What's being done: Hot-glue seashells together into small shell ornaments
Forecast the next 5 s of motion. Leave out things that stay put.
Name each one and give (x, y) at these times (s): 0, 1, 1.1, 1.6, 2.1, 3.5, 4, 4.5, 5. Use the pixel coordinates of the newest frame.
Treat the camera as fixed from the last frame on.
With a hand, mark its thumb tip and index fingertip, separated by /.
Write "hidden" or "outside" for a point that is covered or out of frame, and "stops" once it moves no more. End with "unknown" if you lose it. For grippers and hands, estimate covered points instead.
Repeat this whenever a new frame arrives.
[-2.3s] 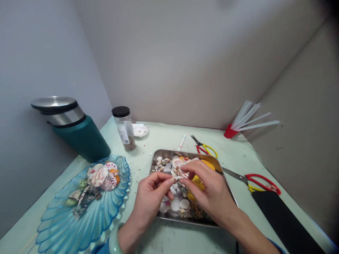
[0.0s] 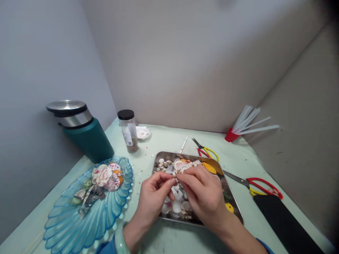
left hand: (178, 179)/(175, 181) (176, 178)/(174, 180) (175, 177)/(173, 179) (176, 179)/(176, 181) (183, 186)/(176, 178) (179, 182)/(172, 182) stops

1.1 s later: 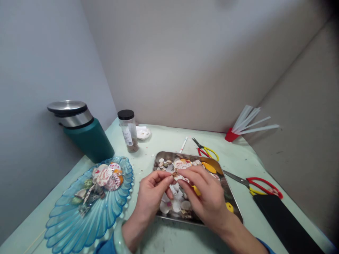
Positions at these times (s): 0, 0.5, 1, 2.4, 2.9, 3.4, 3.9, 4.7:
left hand: (175, 177)/(173, 178) (176, 179)/(176, 180) (183, 185)/(176, 177) (179, 181)/(172, 181) (179, 181)/(175, 181) (179, 181)/(175, 182) (178, 181)/(175, 181) (175, 175)/(173, 179)
right hand: (185, 179)/(179, 174) (179, 178)/(180, 181) (180, 176)/(181, 180) (179, 177)/(176, 175) (179, 178)/(176, 177) (179, 179)/(177, 179) (178, 178)/(177, 179) (184, 171)/(181, 183)

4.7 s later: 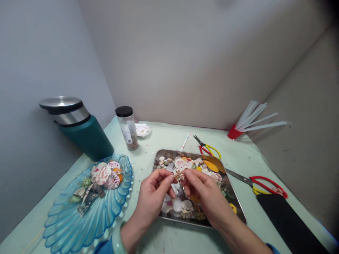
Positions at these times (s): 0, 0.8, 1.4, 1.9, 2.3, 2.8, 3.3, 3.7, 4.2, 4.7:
yellow hot glue gun: (232, 208) (232, 208) (232, 208) (232, 208) (232, 208) (232, 208) (232, 208) (232, 208) (232, 208) (204, 194)
right hand: (185, 170)/(182, 183) (183, 178)/(185, 182) (185, 178)/(185, 184) (185, 178)/(186, 184) (184, 178)/(185, 184) (184, 177)/(184, 181) (186, 176)/(184, 179) (185, 178)/(184, 178) (190, 171)/(187, 173) (213, 201)/(209, 188)

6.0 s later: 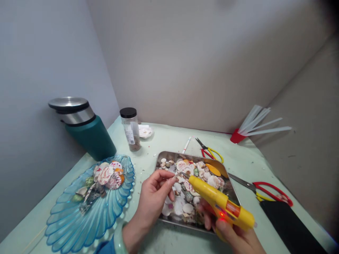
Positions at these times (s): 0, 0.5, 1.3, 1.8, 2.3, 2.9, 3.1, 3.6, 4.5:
right hand: (216, 217)/(203, 206) (213, 220)/(204, 212) (212, 215)/(203, 216) (210, 216)/(204, 215) (211, 211)/(206, 215) (210, 217)/(205, 216) (209, 221)/(204, 220) (211, 216)/(205, 216) (211, 217)/(205, 216)

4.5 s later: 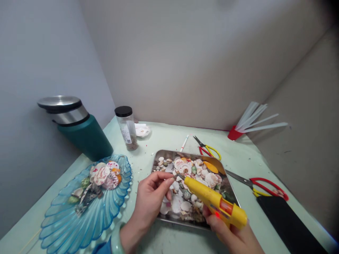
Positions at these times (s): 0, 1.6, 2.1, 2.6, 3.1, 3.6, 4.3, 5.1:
yellow hot glue gun: (212, 199) (210, 205) (215, 200) (216, 207) (221, 206) (227, 192) (199, 193) (199, 193)
small glued shell ornament: (175, 177) (175, 178) (176, 178) (176, 177) (175, 175) (171, 175) (168, 173) (172, 175)
left hand: (176, 178)/(173, 179) (176, 179)/(175, 179) (175, 179)/(174, 179) (175, 178)/(173, 178) (174, 176)/(172, 177) (171, 175)/(170, 176) (167, 173)/(166, 174) (172, 177)/(170, 177)
right hand: (208, 215)/(202, 214) (205, 220)/(203, 217) (208, 218)/(204, 212) (209, 218)/(207, 214) (209, 216)/(208, 217) (214, 200)/(216, 190) (191, 177)/(191, 179) (187, 171)/(185, 174)

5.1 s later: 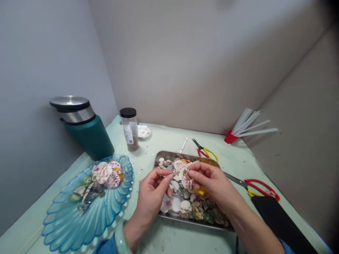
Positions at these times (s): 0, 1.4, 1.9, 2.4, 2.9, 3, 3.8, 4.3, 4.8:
small tan spotted seashell: hidden hidden hidden hidden hidden (179, 166) (185, 174) (177, 176) (177, 176)
left hand: (174, 175)/(172, 175) (177, 180)/(177, 179) (178, 181)/(178, 180) (172, 172)/(171, 173) (170, 171)/(169, 172) (170, 171)/(169, 172) (175, 176)/(172, 176) (176, 177)/(174, 178) (177, 177)/(174, 178)
right hand: (188, 170)/(186, 173) (185, 177)/(184, 178) (185, 176)/(184, 178) (190, 168)/(186, 167) (178, 169)/(178, 172) (181, 168)/(179, 171) (188, 178)/(184, 173) (182, 178)/(178, 173) (182, 177)/(179, 173)

